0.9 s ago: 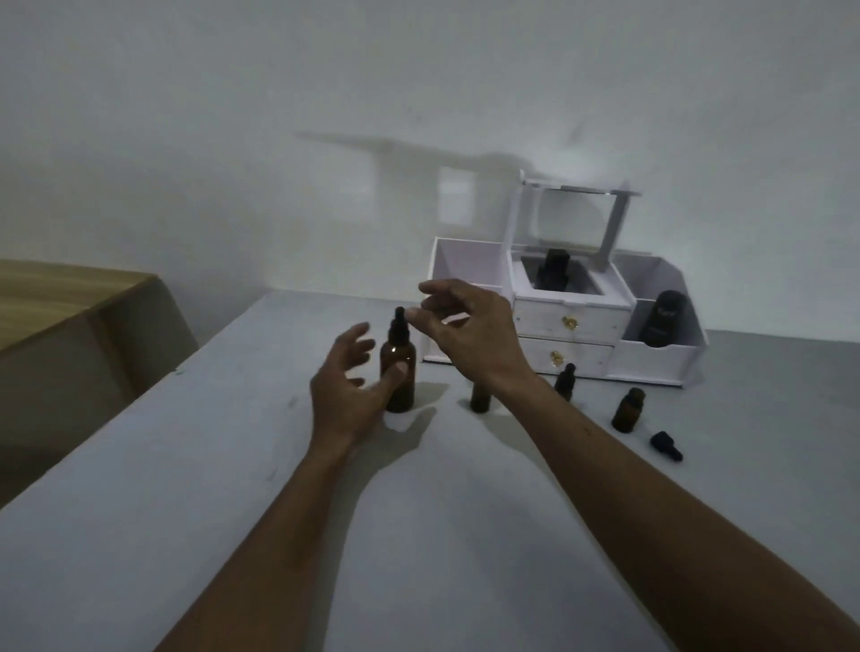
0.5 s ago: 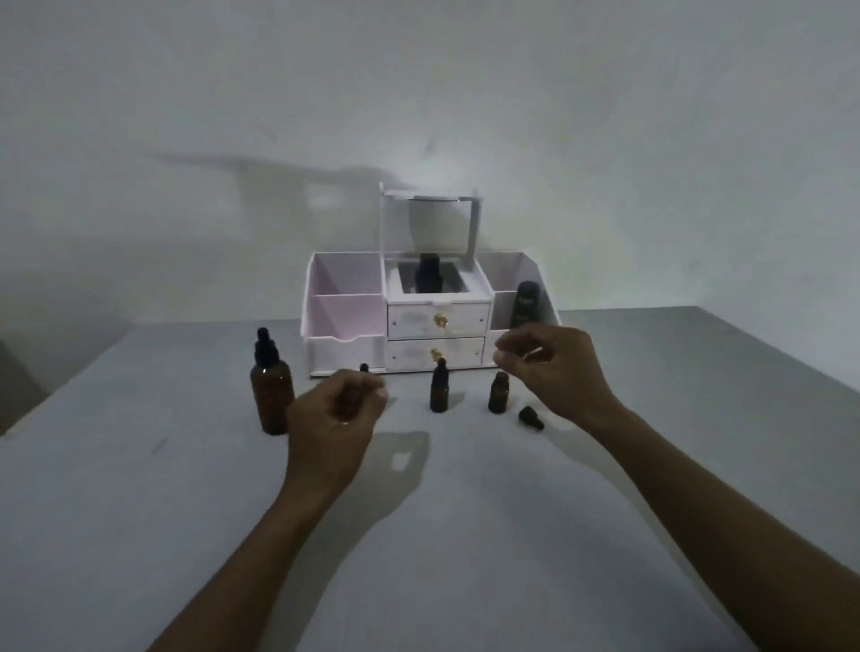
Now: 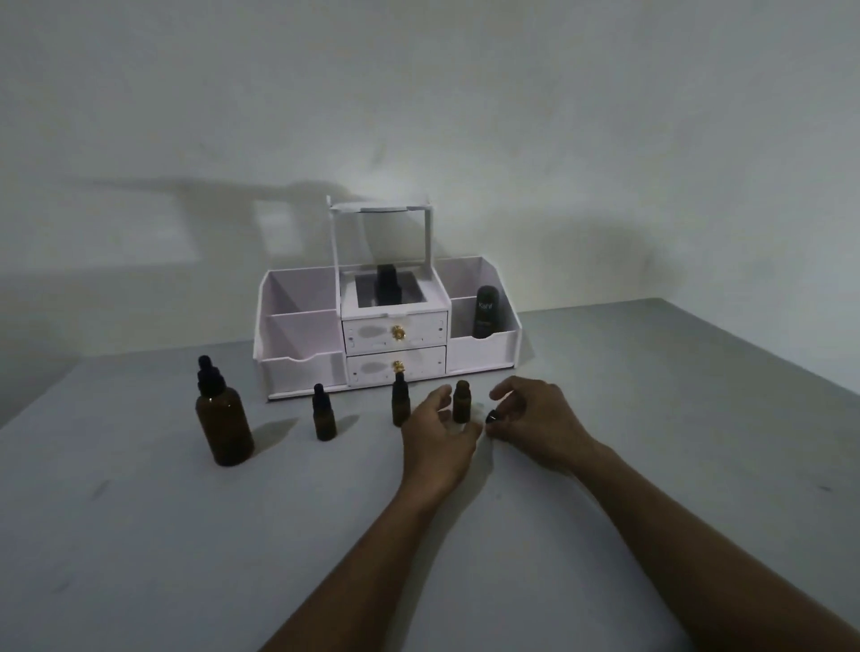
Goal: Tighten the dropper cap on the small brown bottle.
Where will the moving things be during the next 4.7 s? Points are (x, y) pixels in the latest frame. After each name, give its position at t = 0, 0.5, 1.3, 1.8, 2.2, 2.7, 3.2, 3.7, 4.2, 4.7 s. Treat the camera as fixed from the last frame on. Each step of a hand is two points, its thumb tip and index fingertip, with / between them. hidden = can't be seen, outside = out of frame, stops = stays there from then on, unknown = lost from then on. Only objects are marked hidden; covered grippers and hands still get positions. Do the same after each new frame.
small black dropper cap: (494, 417) (489, 351) (464, 383) stops
left hand: (482, 417)/(447, 382) (472, 401)/(457, 379) (465, 402)/(468, 384) (467, 403)/(466, 383) stops
right hand: (481, 428)/(491, 399) (481, 355)/(482, 342) (455, 389)/(461, 373) (452, 383)/(457, 363) (455, 382)/(462, 365) (462, 379)/(464, 357) (464, 378)/(461, 363) (457, 378)/(464, 367) (458, 380)/(463, 364) (462, 384)/(463, 367)

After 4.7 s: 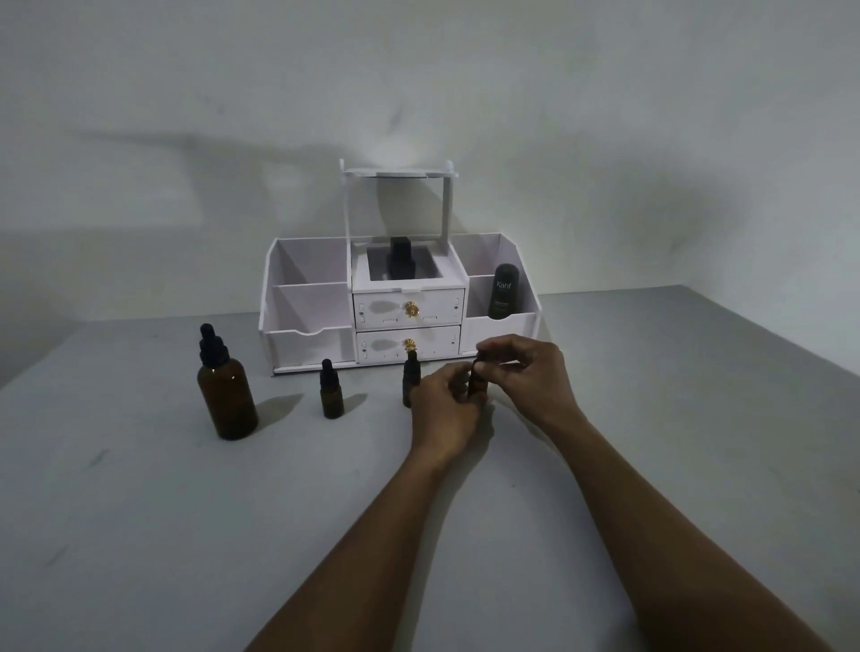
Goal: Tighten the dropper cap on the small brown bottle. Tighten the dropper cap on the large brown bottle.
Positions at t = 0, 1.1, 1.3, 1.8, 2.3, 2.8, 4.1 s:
left hand: (488, 388)/(480, 362) (212, 400)/(195, 362) (223, 405)/(212, 367) stops
right hand: (478, 366)/(480, 348) (214, 331)/(216, 296) (207, 344)/(201, 312) (184, 341)/(201, 304) (210, 346)/(200, 314) (196, 350)/(202, 326) (210, 348)/(204, 324)

